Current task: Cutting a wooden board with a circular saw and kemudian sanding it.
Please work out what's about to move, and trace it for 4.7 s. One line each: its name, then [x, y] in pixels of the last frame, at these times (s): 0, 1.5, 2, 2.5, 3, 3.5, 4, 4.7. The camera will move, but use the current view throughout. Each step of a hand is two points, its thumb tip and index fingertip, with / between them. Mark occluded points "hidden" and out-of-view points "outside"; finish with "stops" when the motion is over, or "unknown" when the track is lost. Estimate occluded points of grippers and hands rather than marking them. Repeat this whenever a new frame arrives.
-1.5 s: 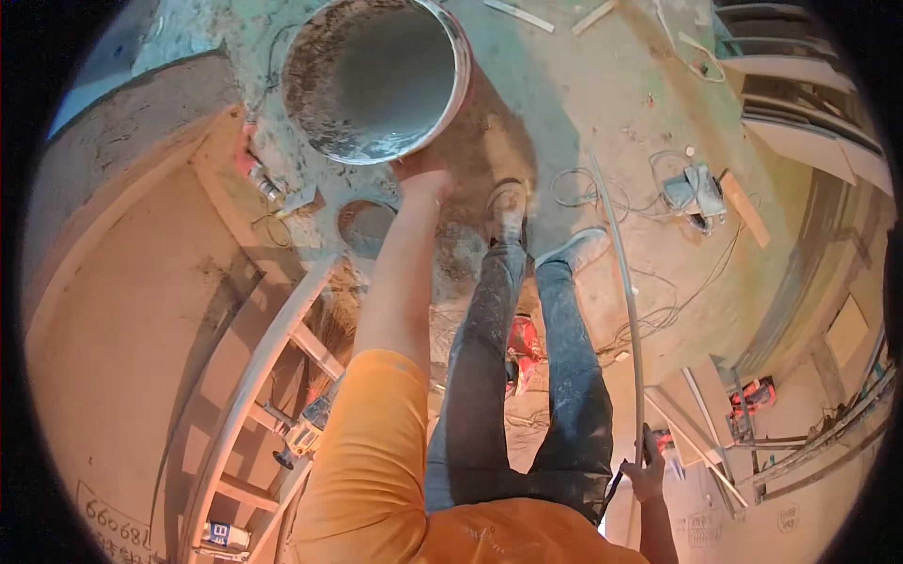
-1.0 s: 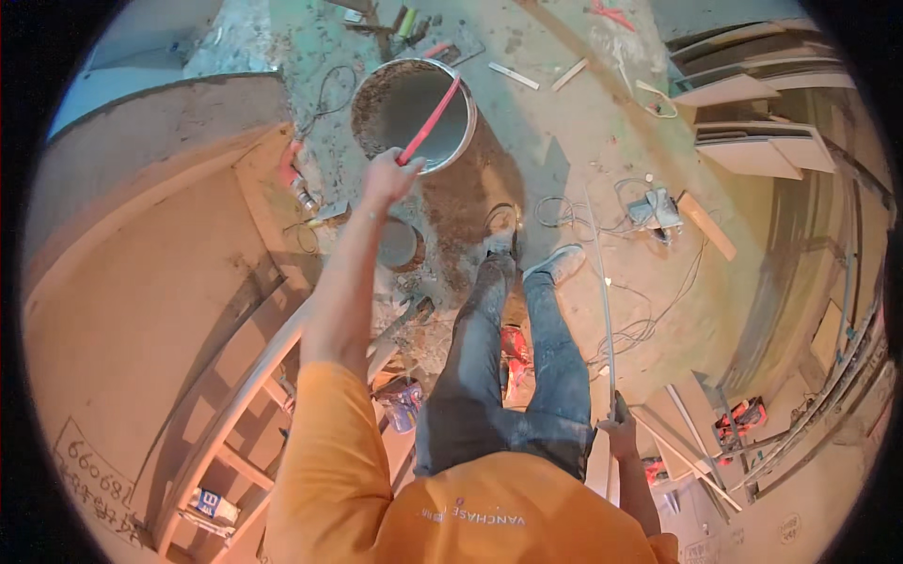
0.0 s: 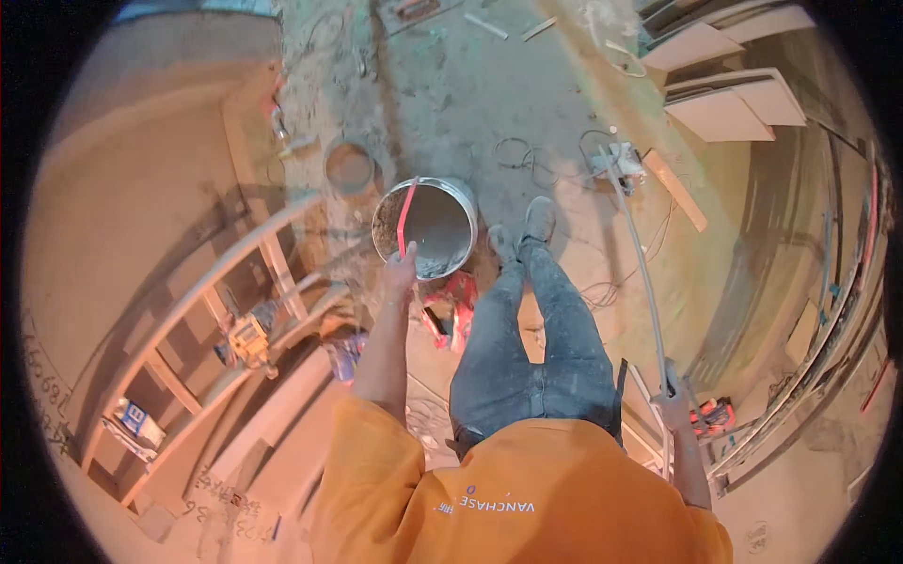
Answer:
long narrow pale board: [653, 310] [365, 249] [416, 241] [435, 234] [447, 203] [449, 181] [459, 167] [464, 164]
dusty handheld circular saw: [618, 165] [618, 165] [618, 165] [628, 152] [593, 184] [473, 70] [416, 25] [412, 27]
left hand: [413, 243]/[415, 257] [367, 230]/[370, 222] [454, 275]/[430, 258] [463, 257]/[435, 238] [479, 246]/[433, 226] [491, 247]/[440, 228] [496, 247]/[443, 232] [498, 249]/[447, 234]
right hand: [655, 399]/[665, 364] [621, 263]/[619, 266] [637, 196]/[628, 196] [642, 166]/[639, 161] [630, 171]/[622, 161] [504, 44]/[502, 53] [423, 10]/[425, 10] [417, 10]/[421, 12]

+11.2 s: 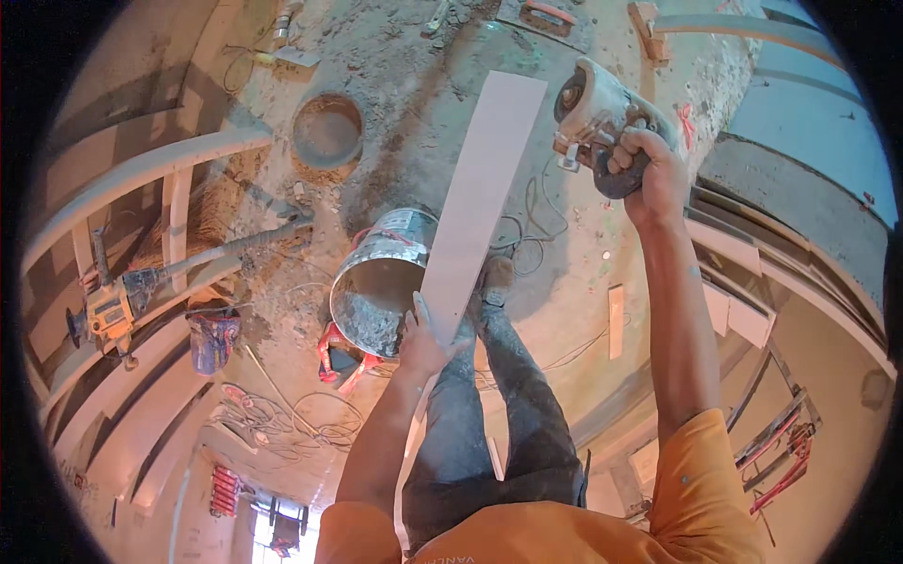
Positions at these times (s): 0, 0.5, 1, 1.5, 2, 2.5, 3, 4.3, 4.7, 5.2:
dusty handheld circular saw: [610, 123] [600, 110] [598, 110] [592, 114] [593, 112] [594, 112] [588, 117] [581, 141] [578, 146] [573, 155]
right hand: [630, 133]/[634, 134] [624, 112]/[625, 102] [625, 110]/[634, 119] [619, 115]/[626, 120] [619, 113]/[625, 110] [620, 113]/[624, 107] [617, 119]/[617, 109] [607, 143]/[610, 140] [607, 148]/[613, 153] [602, 159]/[603, 158]

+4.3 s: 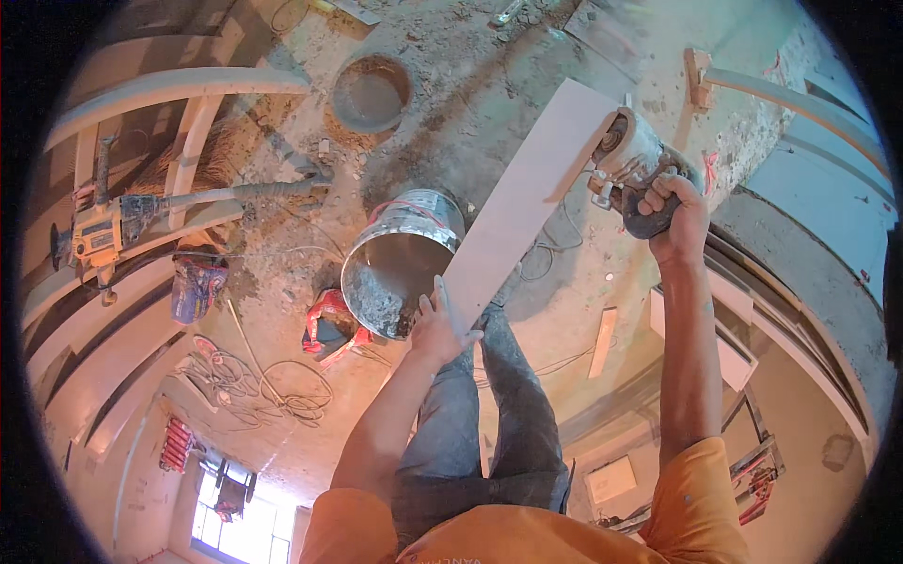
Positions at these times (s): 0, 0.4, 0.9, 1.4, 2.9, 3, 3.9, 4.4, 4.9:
dusty handheld circular saw: [641, 168] [637, 172] [631, 179] [626, 186] [610, 208] [610, 207] [601, 221] [599, 224] [592, 235]
right hand: [663, 176]/[666, 174] [663, 181]/[667, 186] [656, 189]/[658, 189] [648, 198]/[651, 185] [631, 225]/[637, 232] [630, 226]/[636, 233] [617, 242]/[620, 231] [616, 245]/[620, 244] [611, 254]/[614, 254]

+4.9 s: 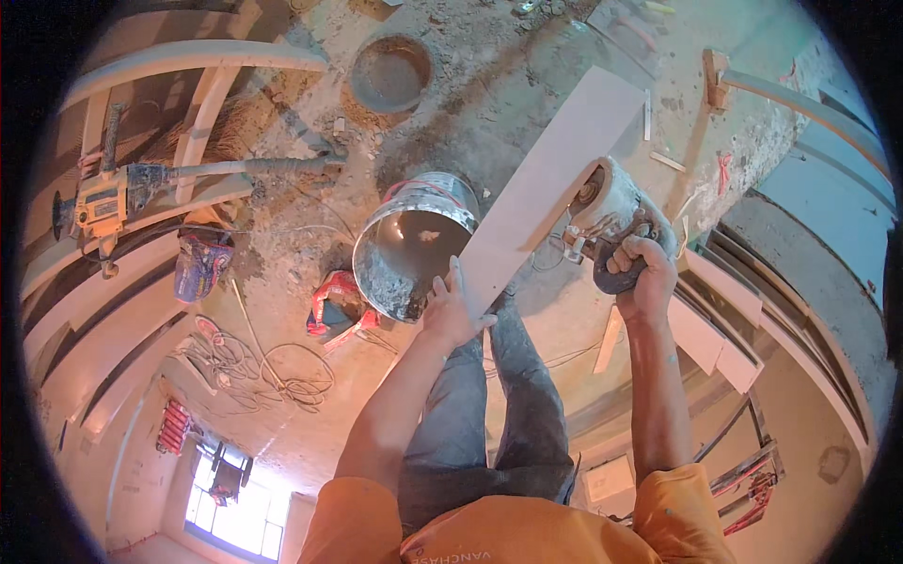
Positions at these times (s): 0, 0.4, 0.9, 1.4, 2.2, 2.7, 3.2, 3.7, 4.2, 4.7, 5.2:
long narrow pale board: [529, 208] [528, 209] [522, 208] [520, 207] [521, 208] [520, 208] [511, 212] [484, 211] [485, 209] [508, 209] [515, 210]
dusty handheld circular saw: [615, 220] [610, 225] [605, 232] [601, 240] [593, 248] [590, 250] [597, 255] [601, 291] [603, 295] [649, 222] [660, 180]
right hand: [633, 240]/[637, 241] [625, 247]/[627, 241] [615, 253]/[619, 244] [610, 263]/[615, 260] [602, 274]/[609, 274] [595, 281]/[597, 254] [608, 286]/[610, 261] [607, 313]/[608, 291] [607, 316]/[608, 306] [655, 243]/[658, 230] [669, 193]/[673, 185]

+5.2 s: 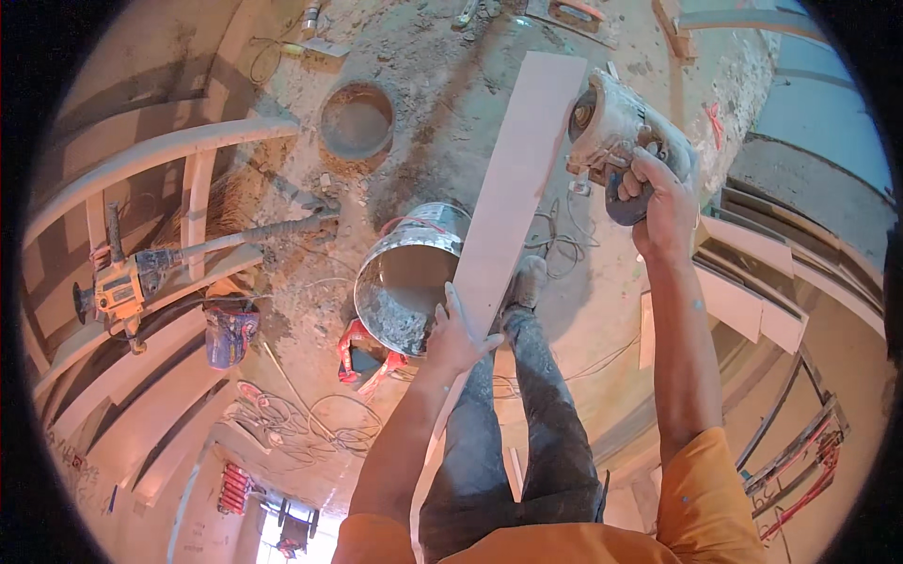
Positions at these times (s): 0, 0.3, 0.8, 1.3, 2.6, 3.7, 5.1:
long narrow pale board: [504, 221] [507, 220] [511, 218] [511, 219] [459, 269] [471, 271] [478, 268]
dusty handheld circular saw: [626, 144] [626, 124] [627, 110] [627, 105] [615, 318] [552, 188] [551, 188]
left hand: [498, 341]/[442, 284] [498, 342]/[441, 285] [499, 344]/[443, 284] [499, 344]/[444, 285] [472, 336]/[422, 286] [488, 353]/[436, 296] [494, 352]/[442, 298]
right hand: [640, 155]/[642, 145] [641, 135]/[643, 127] [642, 120]/[646, 120] [642, 116]/[646, 115] [635, 333]/[636, 323] [577, 183]/[576, 174] [582, 181]/[584, 181]

